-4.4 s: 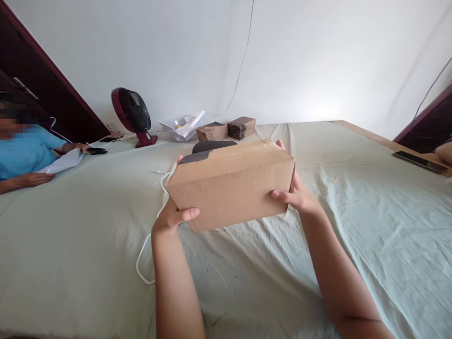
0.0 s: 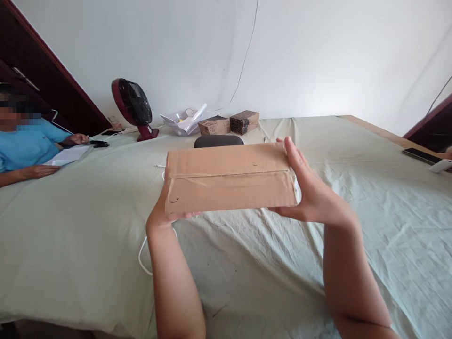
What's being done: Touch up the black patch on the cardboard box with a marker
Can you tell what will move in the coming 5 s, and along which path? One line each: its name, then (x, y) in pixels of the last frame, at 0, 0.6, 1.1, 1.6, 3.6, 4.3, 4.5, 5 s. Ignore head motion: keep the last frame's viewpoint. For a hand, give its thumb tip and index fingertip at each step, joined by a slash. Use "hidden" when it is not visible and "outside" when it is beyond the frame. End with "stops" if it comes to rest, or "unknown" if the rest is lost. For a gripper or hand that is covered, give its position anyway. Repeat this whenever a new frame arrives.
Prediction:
cardboard box with black patch: (230, 177) (233, 176) (230, 172) (239, 150) (238, 171) (233, 174) (233, 176) (222, 182)
right hand: (266, 208)/(279, 138) (269, 202)/(287, 135) (282, 180)/(275, 136) (281, 164)/(286, 138) unknown

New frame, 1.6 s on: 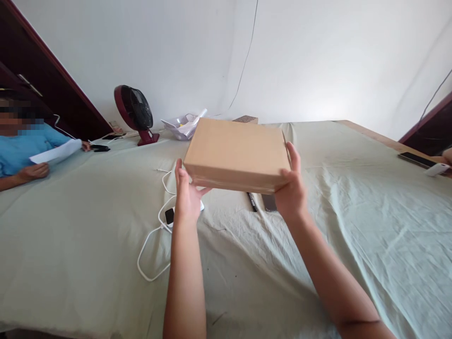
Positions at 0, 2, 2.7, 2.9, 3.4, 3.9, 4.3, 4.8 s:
cardboard box with black patch: (239, 155) (238, 176) (233, 179) (233, 181) (222, 186) (222, 193) stops
black marker: (252, 201) hidden hidden hidden hidden (251, 187) (251, 187) (269, 208)
left hand: (181, 168)/(190, 153) (205, 194)/(210, 164) (210, 197)/(205, 159) (210, 192)/(201, 154) (203, 192)/(191, 159) (204, 190)/(193, 166) (205, 190)/(193, 166) (203, 185)/(190, 167)

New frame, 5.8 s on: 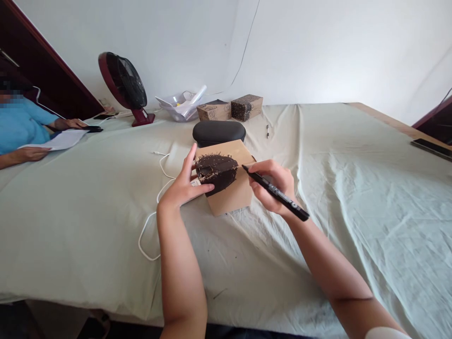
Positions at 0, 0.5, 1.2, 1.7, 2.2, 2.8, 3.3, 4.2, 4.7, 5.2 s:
cardboard box with black patch: (225, 176) (227, 179) (229, 167) (228, 172) (236, 166) (227, 176) (227, 175) (223, 165) (223, 165) (227, 159)
black marker: (276, 193) (267, 193) (274, 209) (288, 188) (293, 174) (297, 188) (297, 178) (299, 163) (263, 174) (265, 189)
black marker cap: hidden hidden hidden hidden hidden hidden hidden (251, 180) (255, 165) (241, 173)
left hand: (215, 186)/(195, 143) (215, 181)/(195, 143) (243, 183)/(223, 137) (247, 191)/(242, 142) (238, 192)/(226, 134) (228, 185)/(201, 131) (228, 195)/(210, 136) (216, 166)/(188, 139) (207, 167)/(198, 143) (232, 163)/(235, 158)
right hand: (252, 181)/(251, 176) (247, 181)/(248, 179) (245, 192)/(241, 195) (263, 176)/(259, 176) (267, 173)/(265, 174) (263, 184)/(266, 187) (267, 175)/(271, 179) (288, 150)/(274, 150) (258, 171)/(258, 166) (248, 183)/(249, 174)

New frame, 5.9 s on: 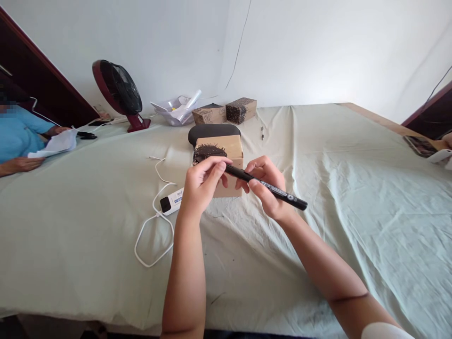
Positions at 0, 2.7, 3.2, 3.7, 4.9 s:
black marker: (268, 188) (263, 176) (264, 175) (263, 168) hidden
black marker cap: (234, 171) (249, 181) (249, 180) hidden hidden
right hand: (250, 178)/(250, 175) (254, 167)/(249, 177) (256, 166)/(250, 176) (255, 171)/(255, 173) (249, 184)/(250, 143)

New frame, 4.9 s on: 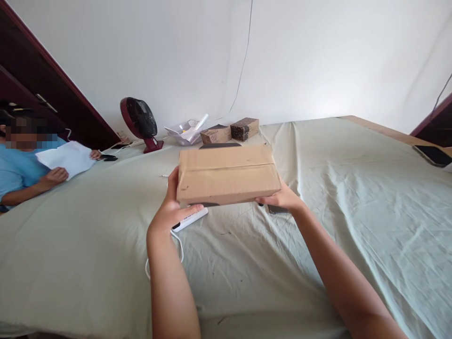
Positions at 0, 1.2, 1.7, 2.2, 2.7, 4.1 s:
cardboard box with black patch: (228, 175) (223, 182) (226, 176) (240, 209) (235, 198) (231, 168)
left hand: (203, 202)/(181, 166) (189, 187)/(175, 160) (177, 187)/(180, 154) (204, 203)/(192, 165) (221, 234)/(213, 171) (200, 191)/(180, 154)
right hand: (253, 200)/(253, 162) (284, 193)/(255, 160) (269, 200)/(265, 154) (271, 209)/(256, 173) (252, 230)/(245, 167) (275, 191)/(272, 152)

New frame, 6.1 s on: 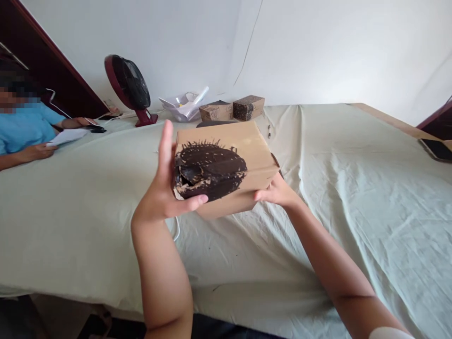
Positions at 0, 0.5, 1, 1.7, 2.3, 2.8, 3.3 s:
cardboard box with black patch: (225, 168) (208, 170) (213, 171) (221, 172) (220, 166) (222, 170) (218, 163)
black marker: hidden (253, 172) (256, 168) (287, 134) (273, 211) (290, 188) (287, 172)
black marker cap: hidden (247, 168) (251, 156) (251, 180) hidden hidden hidden
left hand: (208, 201)/(167, 119) (205, 180)/(174, 134) unknown

